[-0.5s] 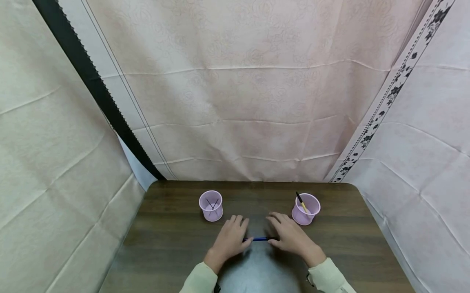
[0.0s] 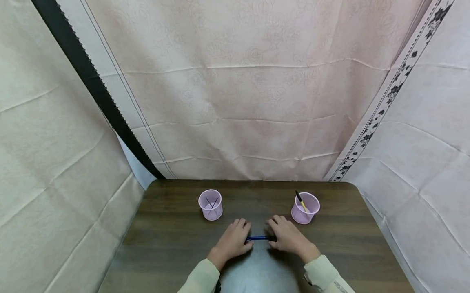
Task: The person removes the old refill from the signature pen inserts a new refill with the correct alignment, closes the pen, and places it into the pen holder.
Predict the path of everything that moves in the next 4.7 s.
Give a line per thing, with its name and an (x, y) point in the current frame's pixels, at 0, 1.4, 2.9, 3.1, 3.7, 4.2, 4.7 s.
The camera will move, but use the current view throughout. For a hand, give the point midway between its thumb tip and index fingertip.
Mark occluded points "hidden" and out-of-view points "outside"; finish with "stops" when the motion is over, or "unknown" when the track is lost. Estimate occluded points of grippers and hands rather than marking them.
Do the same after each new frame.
blue pen barrel: (258, 238) (259, 237) (260, 230) (260, 226) (262, 221) (262, 215) (263, 210)
black pen grip with refill: (271, 238) (270, 237) (271, 230) (273, 226) (275, 222) (276, 215) (277, 210)
left hand: (250, 234) (251, 237) (252, 230) (252, 227) (253, 221) (254, 216) (255, 211)
right hand: (266, 233) (267, 236) (269, 230) (270, 228) (272, 222) (272, 217) (274, 212)

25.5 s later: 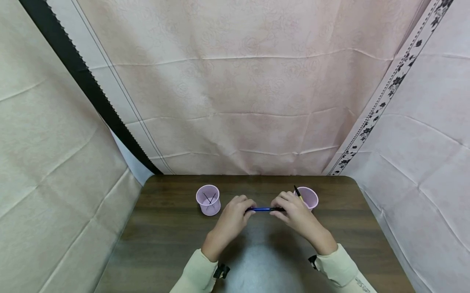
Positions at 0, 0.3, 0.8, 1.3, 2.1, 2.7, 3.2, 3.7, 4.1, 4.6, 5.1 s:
blue pen barrel: (259, 209) (259, 209) (258, 208) (256, 208) (252, 207) (247, 205) (244, 204) (246, 210) (249, 219) (252, 232) (255, 243)
left hand: (254, 210) (254, 211) (254, 210) (252, 210) (247, 208) (244, 206) (241, 206) (242, 212) (245, 221) (248, 233) (250, 244)
right hand: (269, 211) (268, 210) (269, 210) (271, 208) (274, 208) stops

